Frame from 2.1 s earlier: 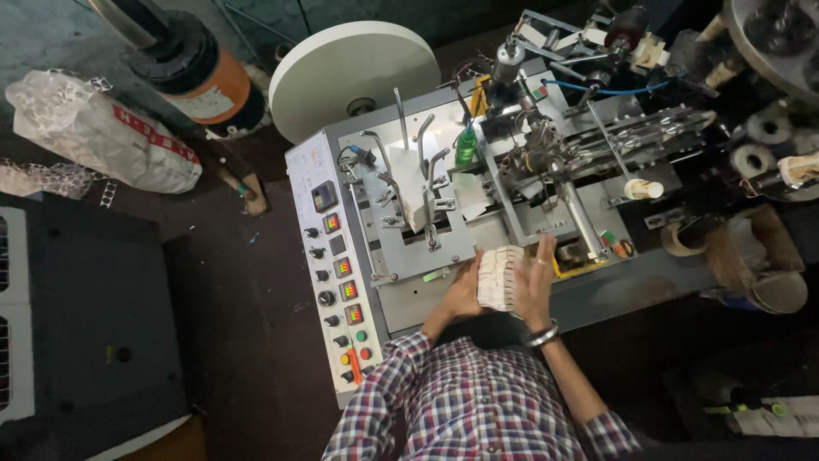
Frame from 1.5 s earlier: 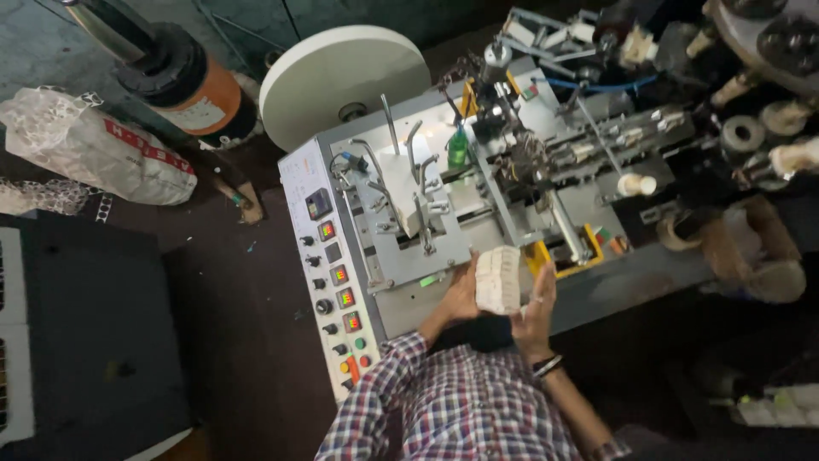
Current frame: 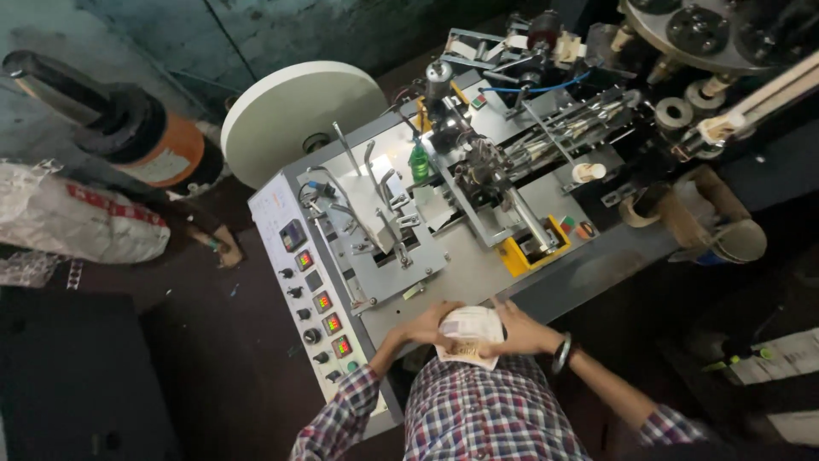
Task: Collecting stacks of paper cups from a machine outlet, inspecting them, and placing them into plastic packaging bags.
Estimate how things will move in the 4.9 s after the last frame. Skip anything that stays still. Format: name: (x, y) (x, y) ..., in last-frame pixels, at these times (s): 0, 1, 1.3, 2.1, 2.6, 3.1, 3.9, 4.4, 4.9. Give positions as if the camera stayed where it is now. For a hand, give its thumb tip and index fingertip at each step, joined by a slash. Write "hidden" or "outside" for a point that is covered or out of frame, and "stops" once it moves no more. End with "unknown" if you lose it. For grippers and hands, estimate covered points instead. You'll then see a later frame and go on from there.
stack of flat paper cup blanks: (470, 336) (482, 295) (476, 306) (444, 354) (467, 317) (476, 293) (475, 287) stops
left hand: (452, 349)/(462, 303) (548, 353)/(524, 298) (482, 316)/(465, 286) (446, 299)/(460, 294) (469, 355)/(456, 280) (473, 321)/(461, 269) (473, 314)/(461, 265) (486, 303)/(453, 256) (489, 312)/(453, 262)
right hand: (484, 356)/(499, 298) (506, 342)/(487, 314) (465, 348)/(461, 328) (456, 388)/(464, 325) (483, 337)/(472, 290) (495, 327)/(487, 282) (498, 322)/(484, 276) (467, 329)/(486, 276) (499, 283)/(520, 241)

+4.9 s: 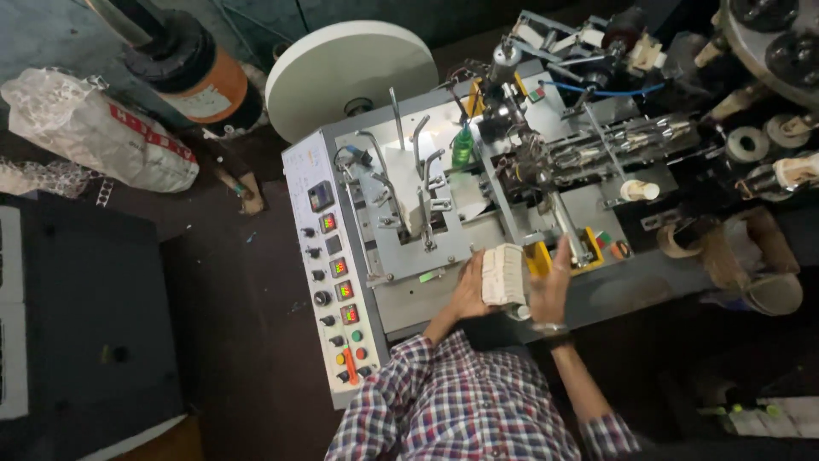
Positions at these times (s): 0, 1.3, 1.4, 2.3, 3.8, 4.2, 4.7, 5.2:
stack of flat paper cup blanks: (503, 275) (498, 241) (481, 187) (397, 159) stops
short stack of paper cups: (521, 312) (521, 312) (521, 312) (521, 312) (521, 312) (521, 312) (509, 315) (530, 330)
left hand: (507, 306)/(481, 249) (464, 227)/(450, 184) (419, 204)/(393, 176) (401, 244)/(392, 233) (355, 177)/(368, 168) (371, 193)/(376, 189) (407, 220)/(396, 214) (412, 214)/(399, 219)
right hand: (529, 279)/(559, 241) (540, 262)/(505, 239) (526, 211)/(487, 187) (462, 181)/(449, 183) (529, 336)/(526, 329) (517, 332)/(528, 321) (500, 320)/(504, 313) (513, 331)/(527, 316)

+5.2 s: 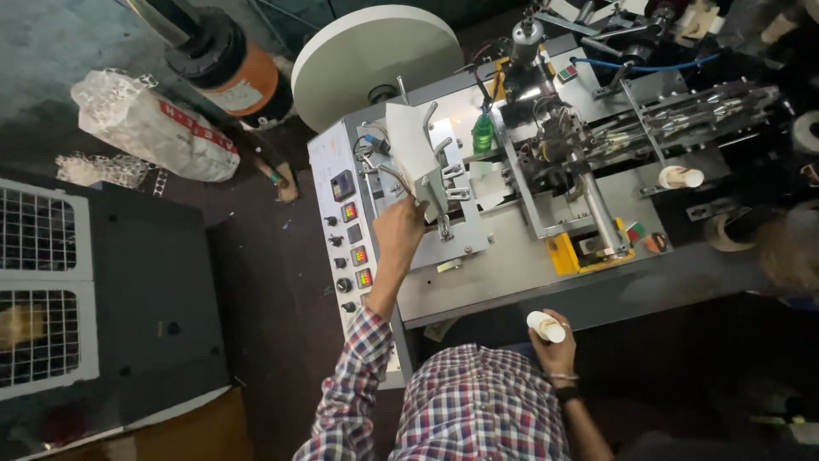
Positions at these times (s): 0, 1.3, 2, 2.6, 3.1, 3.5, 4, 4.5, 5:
short stack of paper cups: (546, 327) (430, 289) (423, 292) (413, 290) stops
stack of paper cups: hidden hidden hidden outside outside (804, 272) (614, 366) (513, 324) (404, 385)
left hand: (426, 204)/(413, 209) (419, 318)/(404, 297) (433, 300)/(419, 280) (444, 320)/(410, 312) (499, 342)/(472, 334) (532, 325)/(518, 315) (514, 315)/(508, 298) (539, 379)/(496, 327) (429, 390)/(419, 349)
right hand: (531, 326)/(547, 311) (436, 217)/(446, 188) (433, 205)/(442, 170) outside outside (528, 212)/(511, 186) (634, 339)/(608, 299) (520, 270)/(505, 257) (450, 310)/(459, 286)

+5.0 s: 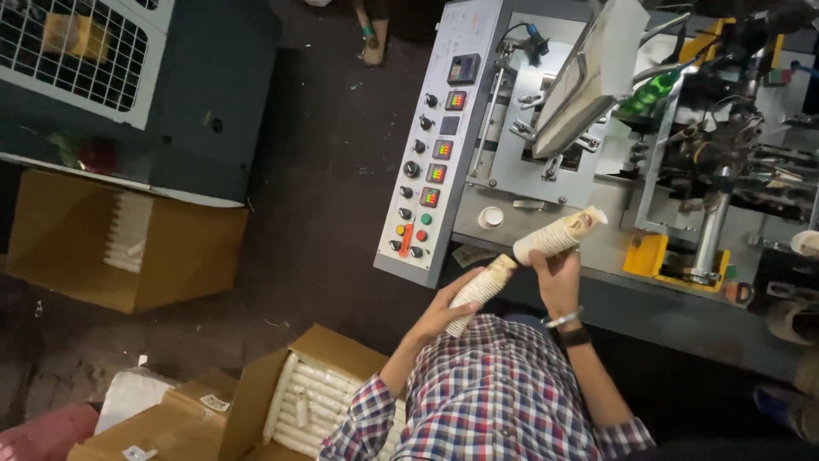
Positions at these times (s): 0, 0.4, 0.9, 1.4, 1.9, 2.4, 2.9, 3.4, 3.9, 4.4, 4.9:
stack of paper cups: (558, 236) (515, 220) (511, 217) stops
stack of paper cups: (480, 293) (442, 279) (473, 283) (461, 282) (480, 290) (517, 267) (531, 225) stops
few nested printed paper cups: hidden hidden hidden hidden hidden hidden (453, 283) (473, 278) (502, 285) (588, 301) (616, 322)
left hand: (479, 308)/(482, 269) (446, 293)/(439, 262) (473, 296)/(475, 263) (461, 295)/(461, 262) (472, 289)/(480, 277) (480, 273)/(501, 283) (439, 277)/(455, 275) (460, 272)/(474, 271) (492, 276)/(505, 274) (577, 288)/(594, 292) (605, 315)/(619, 309)
right hand: (534, 251)/(550, 234) (502, 230)/(524, 218) (506, 263)/(507, 246) (500, 222)/(531, 193) (504, 267)/(503, 250) (499, 286)/(516, 269) (516, 230)/(540, 217) (523, 234)/(541, 210) (546, 281)/(570, 264) (810, 359)/outside outside

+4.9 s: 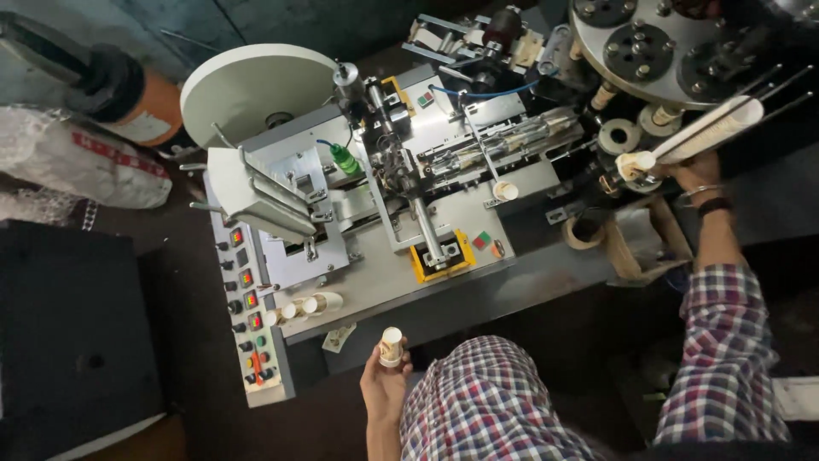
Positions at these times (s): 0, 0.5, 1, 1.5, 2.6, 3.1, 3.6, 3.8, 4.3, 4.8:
stack of paper cups: hidden hidden hidden hidden (358, 296) (333, 302) stops
stack of paper cups: (710, 131) outside (419, 321) (349, 356) (293, 392) (292, 382) (309, 374) (342, 369) (360, 335) (383, 289)
few nested printed paper cups: (390, 347) (426, 309) (374, 313) hidden hidden hidden hidden hidden hidden hidden
left hand: (376, 348)/(390, 335) (406, 303)/(422, 286) (371, 316)/(367, 291) (310, 393)/(314, 368) (292, 397)/(296, 370) (281, 389)/(287, 365) (290, 383)/(298, 361) (308, 367)/(328, 367) (304, 361)/(327, 363) (292, 370)/(309, 361)
right hand: (651, 168)/(667, 143) outside (464, 340)/(455, 304) (395, 343)/(394, 285) (341, 313)/(361, 298) (320, 318)/(333, 289) (323, 320)/(342, 287) (337, 352)/(340, 337) (327, 368)/(336, 349) (351, 306)/(369, 287)

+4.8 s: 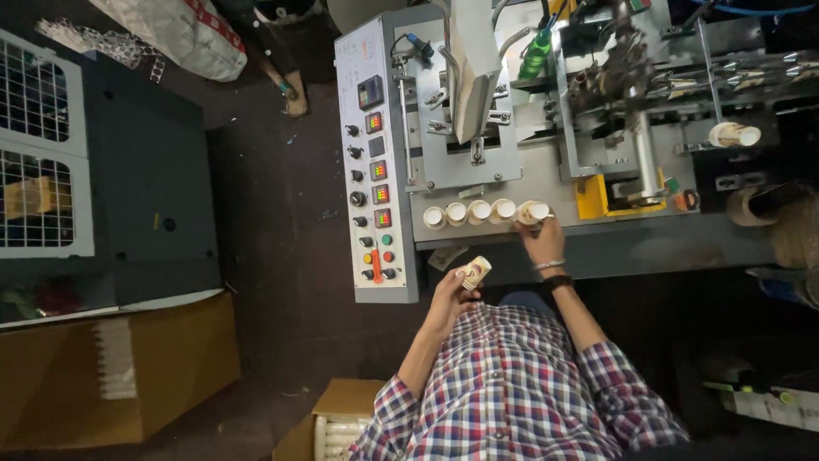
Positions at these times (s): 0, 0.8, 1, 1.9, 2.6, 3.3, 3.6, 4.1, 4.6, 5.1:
few nested printed paper cups: (473, 273) (483, 271) (484, 271) (652, 228) (745, 132) stops
clear plastic bag: hidden hidden hidden hidden outside outside outside outside (810, 221) (776, 219)
left hand: (460, 272)/(473, 268) (471, 271)/(481, 266) (471, 270)/(482, 265) (553, 265)/(563, 258) (605, 269)/(591, 261) (672, 274)/(648, 266) (666, 278)/(644, 268) (708, 270)/(688, 258) (746, 219)/(740, 220) (708, 244)/(698, 227)
right hand: (515, 221)/(537, 206) (530, 216)/(548, 192) (545, 219)/(568, 195) (641, 236)/(663, 216) (754, 146)/(803, 125) (796, 239)/(810, 239) (813, 231)/outside outside (754, 256)/(743, 259) (743, 223)/(736, 219)

